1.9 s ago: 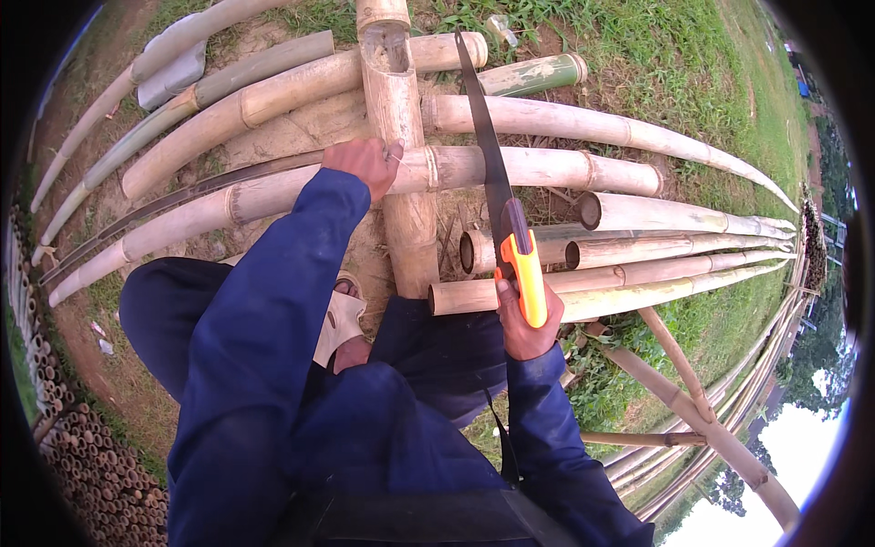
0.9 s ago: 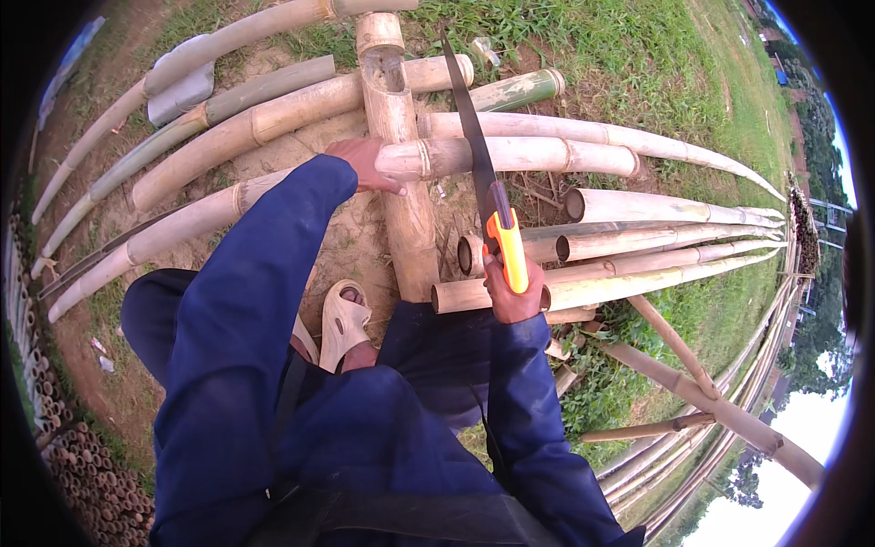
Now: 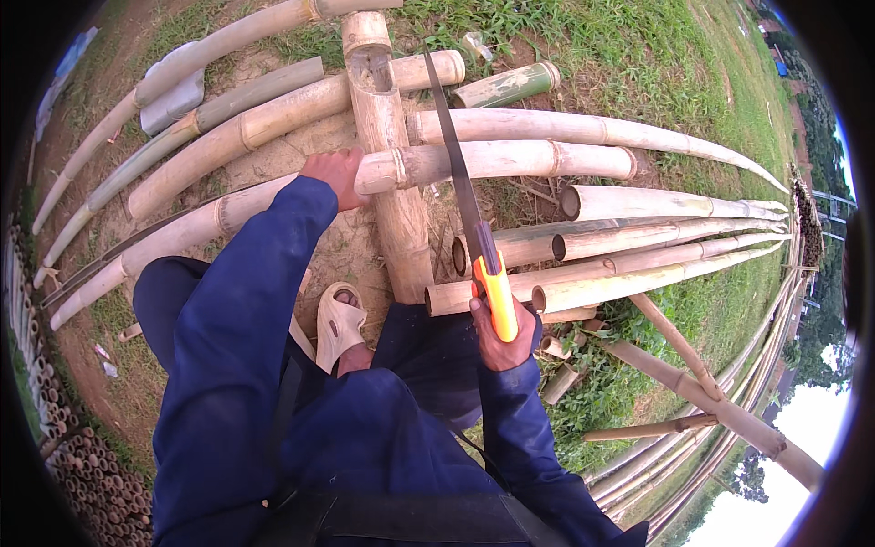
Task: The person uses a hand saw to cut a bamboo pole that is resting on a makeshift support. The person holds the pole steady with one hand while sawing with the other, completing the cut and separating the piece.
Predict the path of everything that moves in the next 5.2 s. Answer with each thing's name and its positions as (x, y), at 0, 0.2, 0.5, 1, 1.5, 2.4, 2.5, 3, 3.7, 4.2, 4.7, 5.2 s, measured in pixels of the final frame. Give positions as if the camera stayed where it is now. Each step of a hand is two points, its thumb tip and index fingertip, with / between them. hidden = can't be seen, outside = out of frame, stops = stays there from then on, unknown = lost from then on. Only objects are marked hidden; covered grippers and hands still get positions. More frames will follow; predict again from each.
hand saw with orange handle: (474, 226) (474, 232) (492, 310) (514, 288) (494, 294) (500, 303) (508, 318) (521, 334) (454, 348) (416, 360) (419, 380) (411, 392)
long pale bamboo pole: (366, 174) (368, 170) (371, 169) (377, 154) (366, 154) (366, 145) (366, 149) (371, 163) (313, 175) (292, 182) (299, 193) (302, 193)
left hand: (359, 198)/(352, 161) (364, 196)/(353, 161) (366, 191)/(360, 153) (371, 175)/(370, 141) (351, 179)/(351, 144) (355, 169)/(356, 127) (355, 173)/(353, 132) (361, 183)/(355, 147) (305, 201)/(304, 167) (283, 209)/(279, 173) (290, 219)/(285, 183) (295, 222)/(286, 185)
right hand: (474, 301)/(477, 286) (470, 308)/(475, 301) (498, 391)/(500, 376) (522, 364)/(526, 346) (493, 374)/(499, 361) (498, 385)/(504, 378) (509, 406)/(517, 399) (528, 425)/(534, 412) (465, 433)/(471, 427) (422, 448)/(431, 428) (432, 465)/(439, 444) (423, 477)/(436, 455)

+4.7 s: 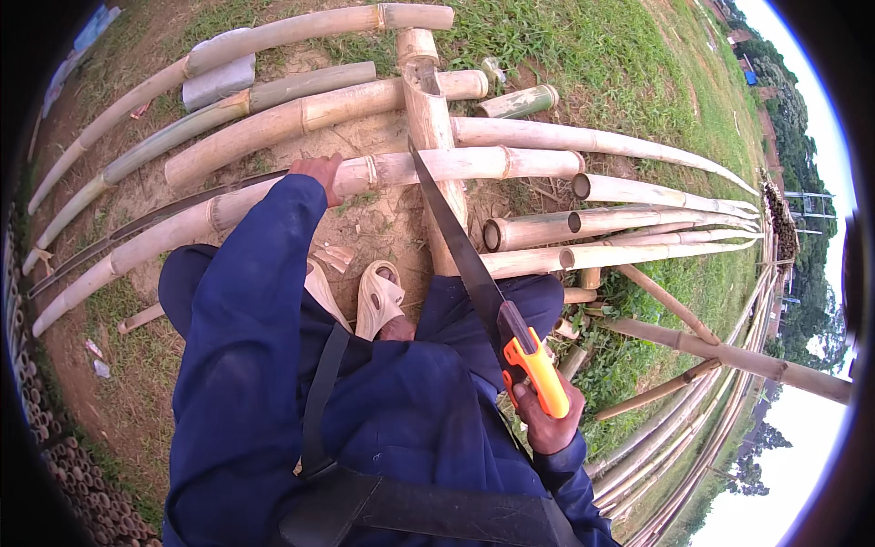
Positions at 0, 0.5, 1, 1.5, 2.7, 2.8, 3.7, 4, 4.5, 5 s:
hand saw with orange handle: (496, 309) (499, 310) (524, 312) (536, 284) (565, 247) (541, 237) (455, 238) (448, 228) (440, 215) (446, 223)
right hand: (514, 390)/(517, 370) (517, 394)/(523, 371) (554, 391)/(561, 367) (615, 380)/(598, 335) (596, 334)/(602, 304) (555, 327)/(558, 311) (462, 296)/(466, 285) (461, 292)/(464, 283) (452, 282)/(454, 276) (455, 287)/(461, 282)

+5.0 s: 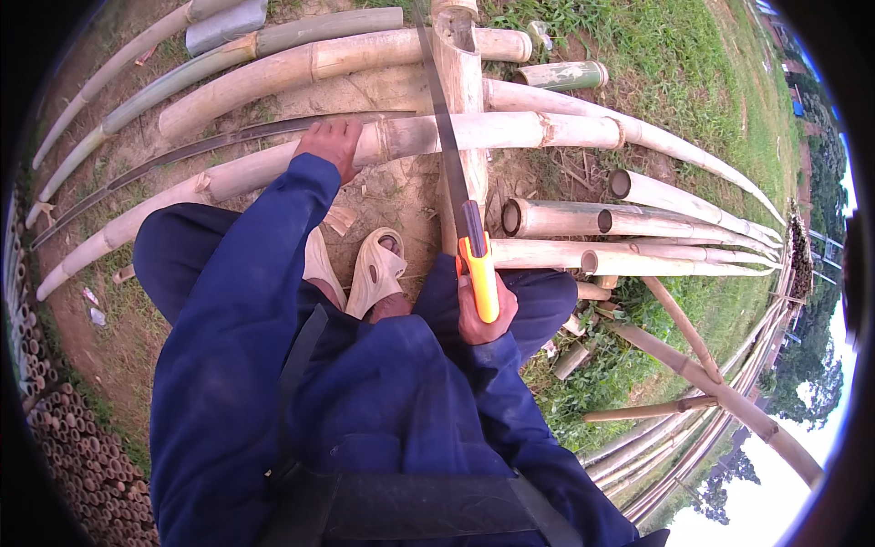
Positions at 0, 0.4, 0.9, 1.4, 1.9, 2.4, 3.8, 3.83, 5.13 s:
hand saw with orange handle: (462, 202) (463, 207) (460, 222) (454, 192) (461, 205) (461, 226) (453, 209) (460, 234) (459, 152)
right hand: (461, 277)/(469, 272) (461, 283)/(468, 277) (460, 296)/(463, 286) (458, 265)/(463, 262) (457, 280)/(464, 271) (458, 301)/(464, 291) (455, 273)/(456, 260) (460, 296)/(462, 280) (454, 238)/(457, 226)

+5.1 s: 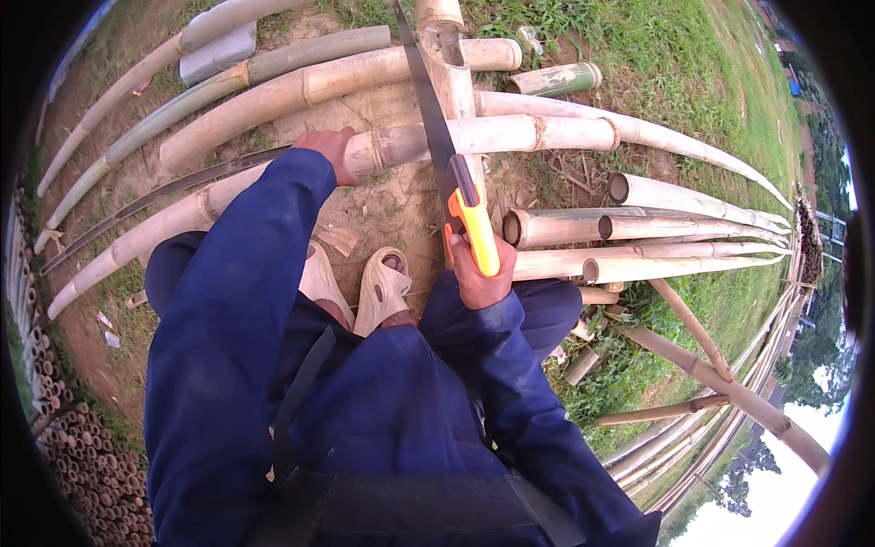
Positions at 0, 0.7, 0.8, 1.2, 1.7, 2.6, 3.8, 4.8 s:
hand saw with orange handle: (450, 167) (452, 224) (462, 242) (476, 289) (471, 291) (443, 169) (444, 175) (448, 203)
right hand: (451, 253)/(453, 240) (450, 297)/(457, 287) (460, 317)/(467, 297) (476, 349)/(481, 330) (469, 345)/(473, 324) (442, 248)/(446, 247) (445, 257)/(453, 268) (449, 284)/(455, 288)

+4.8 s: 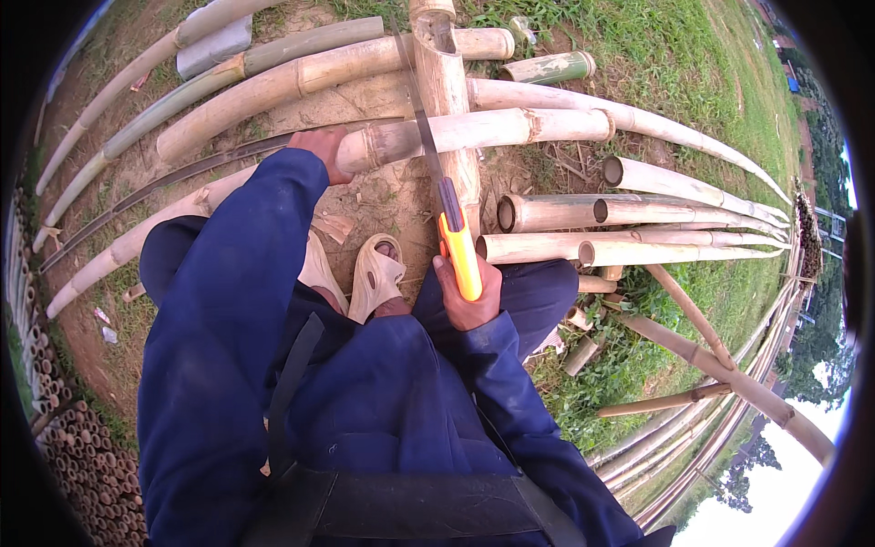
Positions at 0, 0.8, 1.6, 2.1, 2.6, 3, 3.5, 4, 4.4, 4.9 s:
hand saw with orange handle: (439, 185) (454, 250) (451, 245) (452, 226) (452, 239) (433, 152) (428, 150) (429, 134) (426, 138) (430, 152)
right hand: (440, 266)/(447, 271) (456, 311)/(461, 298) (456, 324)/(463, 312) (455, 303)/(461, 299) (456, 316)/(461, 308) (436, 241)/(444, 252) (433, 234)/(440, 243) (428, 217)/(433, 221) (433, 214)/(438, 216) (436, 238)/(442, 237)

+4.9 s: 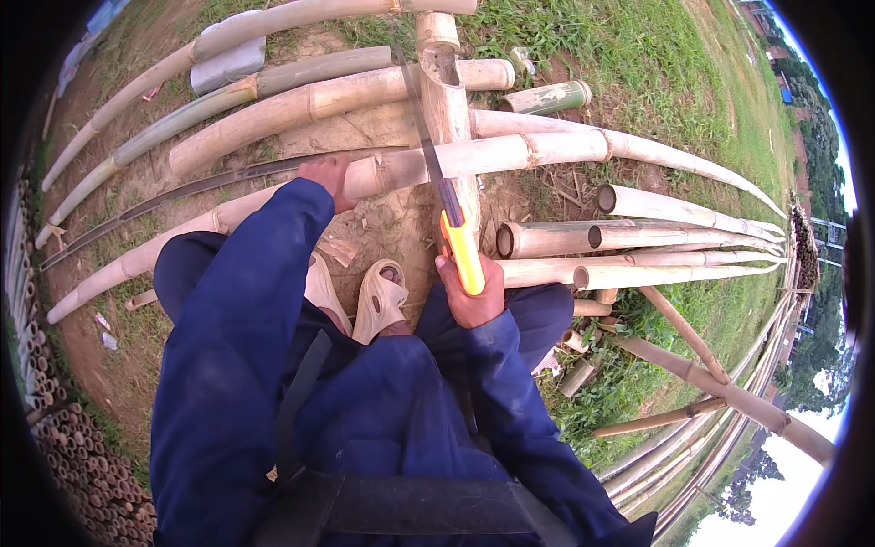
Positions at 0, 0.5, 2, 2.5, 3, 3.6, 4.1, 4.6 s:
hand saw with orange handle: (440, 185) (442, 189) (451, 232) (444, 221) (465, 282) (459, 267) (454, 220) (459, 252)
right hand: (443, 266)/(448, 265) (446, 268)/(452, 265) (456, 311)/(461, 308) (448, 291)/(452, 285) (466, 345)/(469, 339) (457, 337)/(460, 331) (461, 301)/(466, 304) (461, 319)/(464, 310)

